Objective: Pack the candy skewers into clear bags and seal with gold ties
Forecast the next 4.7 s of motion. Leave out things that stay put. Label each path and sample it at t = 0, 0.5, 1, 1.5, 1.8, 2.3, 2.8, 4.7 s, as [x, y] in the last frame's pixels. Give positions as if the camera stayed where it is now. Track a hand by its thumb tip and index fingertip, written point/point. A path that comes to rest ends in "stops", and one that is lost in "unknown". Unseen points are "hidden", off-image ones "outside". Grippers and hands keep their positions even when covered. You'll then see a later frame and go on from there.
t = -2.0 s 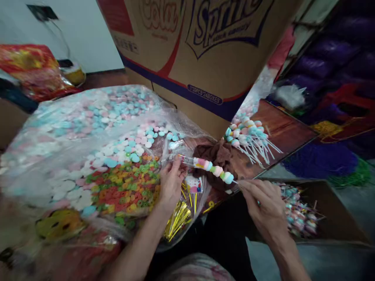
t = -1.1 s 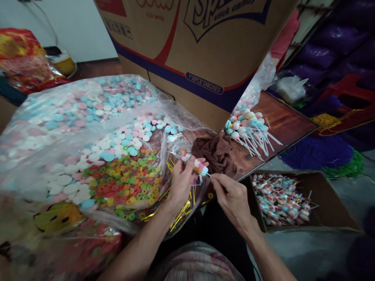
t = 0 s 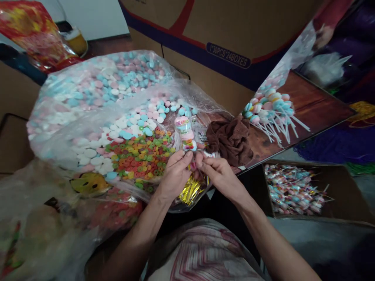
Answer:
pastel marshmallow candy skewer: [186, 135] [175, 135] [170, 133] [183, 133] [192, 135] [199, 137] [209, 139] [229, 176]
clear printed candy bag: [186, 133] [175, 133] [170, 132] [184, 131] [192, 134] [200, 136] [210, 138] [228, 178]
gold twist tie: hidden hidden [200, 164] [195, 156] [194, 155] [194, 152] [197, 152] [232, 156]
left hand: [196, 150]/[200, 151] [174, 148]/[173, 156] [176, 148]/[172, 151] [181, 147]/[178, 147] [189, 150]/[185, 150] [196, 154]/[192, 152] [204, 150]/[200, 156] [216, 144]/[220, 163]
right hand: [195, 162]/[197, 177] [198, 166]/[198, 169] [204, 160]/[201, 164] [202, 157]/[202, 160] [201, 160]/[202, 162] [204, 161]/[206, 162] [206, 158]/[209, 160] [237, 156]/[235, 164]

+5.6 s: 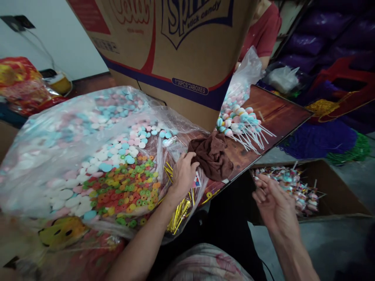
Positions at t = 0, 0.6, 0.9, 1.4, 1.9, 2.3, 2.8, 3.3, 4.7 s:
clear printed candy bag: hidden hidden [180, 169] [183, 167] [189, 165] [185, 160] [179, 159] [176, 158] [175, 166]
pastel marshmallow candy skewer: hidden hidden hidden hidden hidden hidden hidden [209, 160] [203, 172]
left hand: [198, 161]/[198, 157] [188, 166]/[190, 160] [184, 164]/[185, 168] [181, 163]/[178, 169] [184, 156]/[182, 162] [175, 156]/[169, 162] [167, 155]/[166, 159] stops
right hand: [267, 179]/[260, 175] [205, 170]/[205, 160] [208, 170]/[205, 163] [195, 168]/[196, 171] [203, 162]/[208, 175] [202, 157]/[210, 170] [259, 124]/[254, 126] [237, 176]/[233, 176] [232, 182]/[230, 183]

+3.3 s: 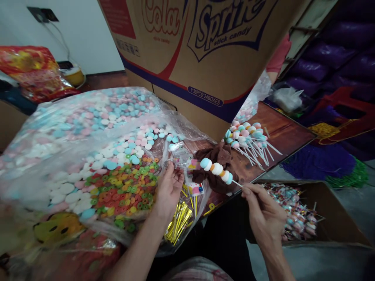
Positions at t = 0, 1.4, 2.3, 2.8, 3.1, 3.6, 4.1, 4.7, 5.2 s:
clear printed candy bag: [183, 164] [182, 172] [186, 171] [186, 171] [191, 172] [192, 171] [191, 169] [189, 175] [188, 168]
pastel marshmallow candy skewer: [217, 170] [210, 181] [201, 179] [200, 178] [197, 175] [194, 174] [191, 170] [191, 176] [188, 168]
left hand: [172, 161]/[174, 163] [176, 161]/[174, 164] [176, 160]/[181, 162] [194, 167]/[192, 168] [197, 167]/[195, 170] [195, 166]/[196, 170] [197, 168]/[196, 171] [187, 164]/[189, 170] [195, 169]/[195, 172]
right hand: [245, 190]/[242, 189] [240, 196]/[237, 196] [226, 197]/[223, 199] [225, 194]/[223, 197] [215, 198]/[213, 201] [207, 195]/[205, 203] [204, 189]/[201, 194] [210, 191]/[207, 197] [202, 192]/[199, 198]

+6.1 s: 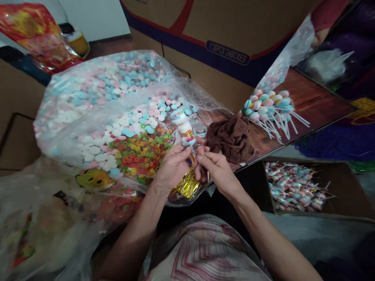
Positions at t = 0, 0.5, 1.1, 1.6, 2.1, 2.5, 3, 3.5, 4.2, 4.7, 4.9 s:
clear printed candy bag: [186, 130] [172, 127] [183, 126] [185, 129] [211, 135] [214, 134] [220, 140] [212, 132] [217, 149] [248, 152] [327, 167]
pastel marshmallow candy skewer: [186, 132] [172, 128] [183, 128] [185, 131] [211, 136] [213, 135] [219, 141] [211, 133] [217, 149] [249, 155] [325, 168]
gold twist tie: hidden hidden [196, 145] [197, 147] [199, 147] [208, 152] [211, 154] [211, 154] [218, 153] [251, 174] hidden
left hand: [198, 146]/[200, 147] [168, 141]/[176, 142] [185, 141]/[180, 145] [185, 142]/[181, 143] [206, 149]/[200, 152] [206, 148]/[197, 159] [211, 153]/[212, 154] [212, 147]/[208, 149] [221, 147]/[226, 161] [246, 165]/[244, 168] [211, 140]/[213, 138]
right hand: [195, 154]/[195, 169] [194, 156]/[194, 157] [205, 150]/[203, 153] [205, 153]/[204, 155] [203, 150]/[209, 156] [211, 152]/[214, 155] [212, 155]/[211, 155] [217, 152]/[209, 152] [227, 152]/[225, 156] [252, 176]/[248, 176] [300, 186]/[303, 191]

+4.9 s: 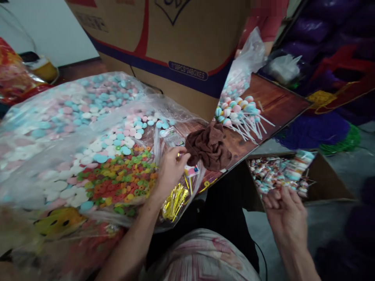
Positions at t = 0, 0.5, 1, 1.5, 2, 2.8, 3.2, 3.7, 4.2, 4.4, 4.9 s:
clear printed candy bag: hidden [181, 152] [191, 160] [184, 160] [188, 159] [180, 158] [177, 153] [174, 153] [174, 154] [176, 157] [179, 162]
pastel marshmallow candy skewer: hidden hidden hidden hidden hidden hidden hidden hidden [208, 156] [205, 160] [194, 163]
left hand: [190, 154]/[192, 152] [184, 148]/[183, 150] [185, 152]/[184, 155] [174, 154]/[173, 150] [186, 153]/[192, 157] [174, 151]/[171, 156] [165, 149]/[164, 151] [160, 148]/[164, 152] [162, 149]/[164, 151] [162, 149]/[166, 151] [165, 150]/[169, 153]
right hand: [279, 188]/[284, 192] [291, 183]/[293, 189] [206, 166]/[205, 160] [195, 159]/[194, 153] [199, 157]/[199, 147] [194, 154]/[204, 168] [225, 112]/[225, 114] [241, 111]/[244, 117] [224, 165]/[222, 166] [225, 167]/[221, 168] [211, 170]/[207, 172]

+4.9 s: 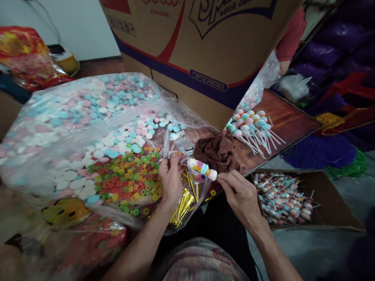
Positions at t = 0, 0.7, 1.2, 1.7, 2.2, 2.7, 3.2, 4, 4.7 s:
clear printed candy bag: [189, 166] [188, 164] [191, 163] [191, 164] [191, 164] [188, 162] [189, 166] [185, 164] [187, 153]
pastel marshmallow candy skewer: [203, 169] [198, 170] [195, 169] [195, 169] [194, 167] [191, 166] [192, 168] [188, 168] [188, 156]
left hand: [177, 153]/[179, 156] [188, 153]/[189, 157] [193, 156]/[195, 160] [193, 157]/[198, 160] [194, 154]/[198, 162] [194, 156]/[197, 162] [188, 154]/[193, 161] [186, 154]/[189, 160] [196, 158]/[199, 163]
right hand: [221, 178]/[215, 180] [214, 180]/[209, 183] [205, 181]/[203, 189] [203, 181]/[203, 187] [208, 179]/[204, 184] [203, 176]/[199, 180] [199, 177]/[203, 179] [201, 183]/[195, 183] [196, 170]/[193, 165]

